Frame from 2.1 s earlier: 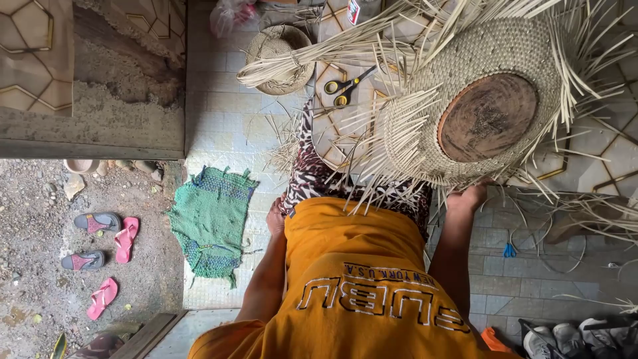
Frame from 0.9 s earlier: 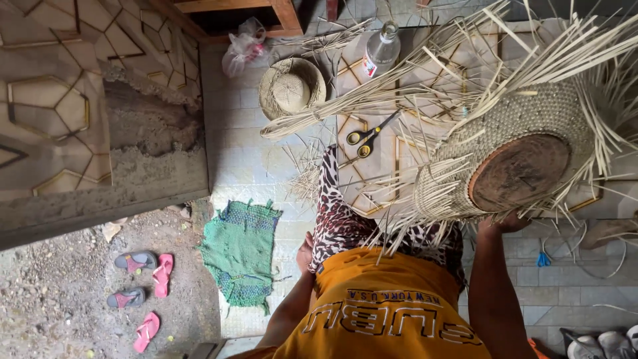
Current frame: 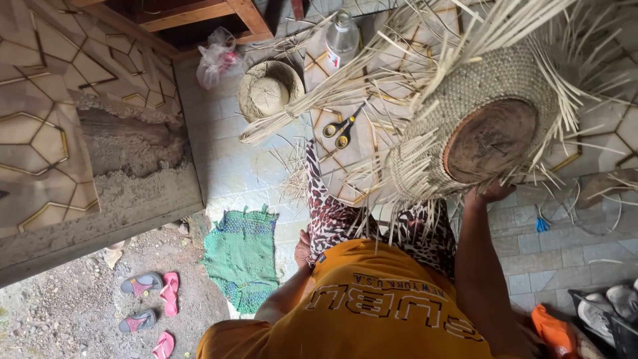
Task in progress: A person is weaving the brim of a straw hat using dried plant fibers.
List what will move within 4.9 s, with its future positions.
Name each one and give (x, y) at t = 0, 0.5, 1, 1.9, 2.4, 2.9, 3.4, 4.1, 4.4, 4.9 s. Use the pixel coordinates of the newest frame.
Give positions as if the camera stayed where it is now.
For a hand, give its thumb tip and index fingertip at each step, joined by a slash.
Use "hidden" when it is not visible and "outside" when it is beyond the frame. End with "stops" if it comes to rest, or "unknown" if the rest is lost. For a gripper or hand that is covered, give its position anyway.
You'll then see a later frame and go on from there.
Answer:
unfinished straw hat on wooden mold: (480, 122) (480, 122) (480, 122) (481, 139) (478, 135) (457, 137) (452, 147) (452, 151) (450, 146) (454, 140)
left hand: (303, 234)/(306, 233) (306, 231)/(303, 231) (289, 197)/(293, 187) (415, 182)/(404, 193) (416, 188)/(406, 197) (400, 208)/(394, 215) (391, 204)/(388, 215) (385, 199)/(383, 210) (372, 202)/(371, 213) (370, 214)/(374, 217)
right hand: (511, 182)/(513, 166) (490, 163)/(514, 169) (577, 227)/(582, 220) (498, 185)/(517, 176) (506, 184)/(495, 178) (488, 182)/(479, 177) (463, 228)/(458, 223) (489, 258)/(501, 248) (520, 227)/(518, 222) (379, 219)/(390, 213)

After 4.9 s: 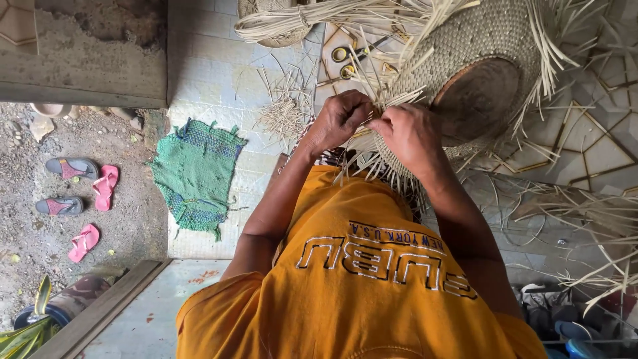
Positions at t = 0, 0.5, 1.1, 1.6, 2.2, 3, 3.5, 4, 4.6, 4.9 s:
unfinished straw hat on wooden mold: (462, 88) (468, 85) (472, 86) (476, 90) (480, 95) (471, 92) (472, 86) (473, 86) (471, 90) (476, 93)
left hand: (371, 108)/(372, 115) (374, 117)/(376, 117) (380, 111)/(377, 118) (381, 114)/(385, 115) (383, 118)/(384, 120) (380, 108)/(382, 110) (382, 99)/(378, 111) (383, 104)/(381, 98) (369, 104)/(374, 105) (374, 107)/(377, 116)
right hand: (372, 126)/(384, 124) (376, 121)/(391, 132) (398, 101)/(395, 102) (390, 114)/(385, 114) (392, 106)/(385, 104) (389, 109)/(384, 109) (390, 108)/(385, 111) (390, 103)/(382, 99) (382, 114)/(388, 119) (400, 92)/(398, 93)

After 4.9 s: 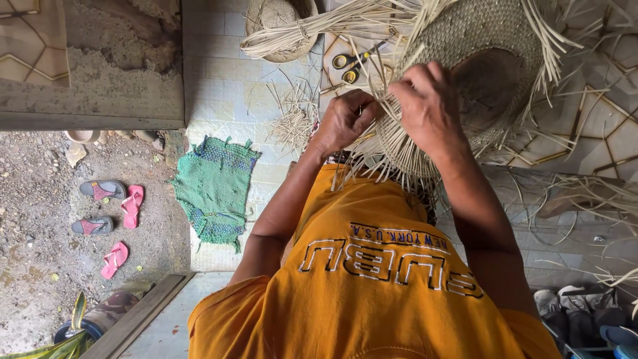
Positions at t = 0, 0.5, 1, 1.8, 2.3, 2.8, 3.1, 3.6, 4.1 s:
left hand: (373, 104)/(377, 113) (385, 111)/(384, 110) (393, 103)/(393, 107) (377, 95)/(375, 106) (376, 97)/(379, 106) (385, 100)/(387, 104) (392, 104)/(390, 103) (394, 97)/(394, 99) (394, 92)/(391, 90)
right hand: (398, 88)/(396, 89) (386, 97)/(382, 96) (384, 96)/(388, 88) (372, 117)/(376, 109) (387, 105)/(399, 106) (389, 100)/(388, 96) (389, 94)/(390, 86) (387, 92)/(390, 81) (394, 91)/(387, 88)

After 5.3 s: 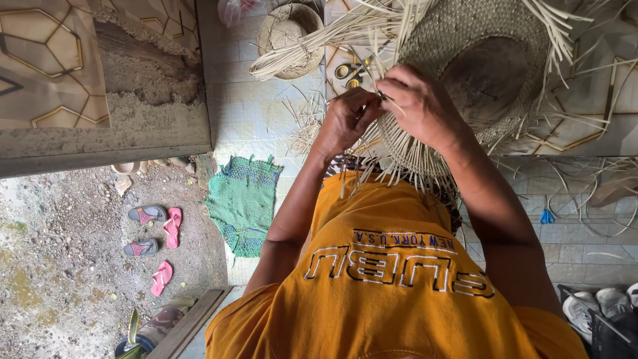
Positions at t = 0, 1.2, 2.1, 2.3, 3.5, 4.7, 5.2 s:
left hand: (375, 104)/(379, 109) (382, 99)/(376, 87) (370, 93)/(376, 99) (371, 99)/(372, 113) (382, 91)/(384, 102) (386, 84)/(372, 106) (376, 89)/(379, 98)
right hand: (386, 105)/(381, 87) (393, 93)/(387, 81) (386, 102)/(389, 103) (393, 82)/(399, 82) (388, 89)/(390, 89) (374, 108)/(371, 107) (387, 84)/(402, 85)

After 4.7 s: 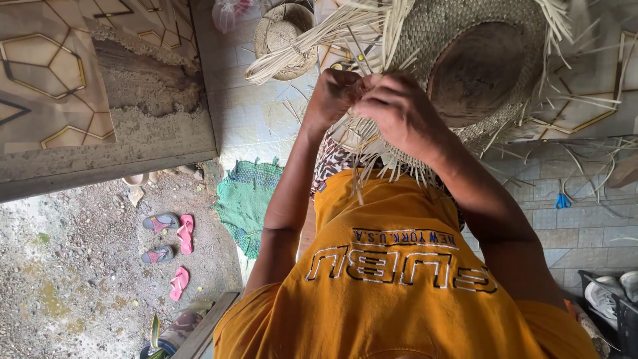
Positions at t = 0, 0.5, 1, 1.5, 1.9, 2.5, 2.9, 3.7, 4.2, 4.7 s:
left hand: (375, 81)/(363, 104) (366, 87)/(371, 95) (373, 90)/(374, 96) (372, 86)/(378, 91) (370, 85)/(376, 92) (377, 86)/(380, 80) (376, 84)/(374, 75) (361, 82)/(366, 90) (365, 83)/(367, 92) (360, 77)/(362, 81)
right hand: (366, 106)/(362, 105) (378, 80)/(393, 80) (378, 92)/(375, 87) (379, 81)/(379, 73) (377, 74)/(381, 66) (386, 87)/(383, 79) (381, 81)/(382, 70) (379, 84)/(393, 90) (387, 67)/(399, 72) (384, 72)/(396, 70)

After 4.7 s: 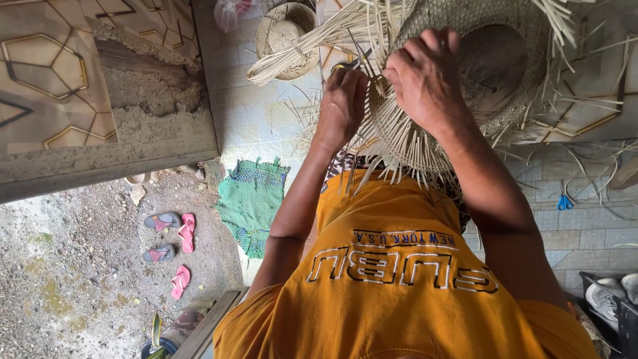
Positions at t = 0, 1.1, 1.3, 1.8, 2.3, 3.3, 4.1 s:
left hand: (362, 78)/(364, 82) (373, 83)/(382, 89) (376, 80)/(374, 93) (380, 77)/(374, 86) (377, 84)/(376, 71) (370, 80)/(371, 89) (380, 77)/(387, 78)
right hand: (386, 73)/(399, 70) (378, 76)/(381, 66) (384, 78)/(385, 78) (381, 87)/(387, 83) (383, 78)/(384, 74) (384, 67)/(399, 70) (379, 70)/(390, 62)

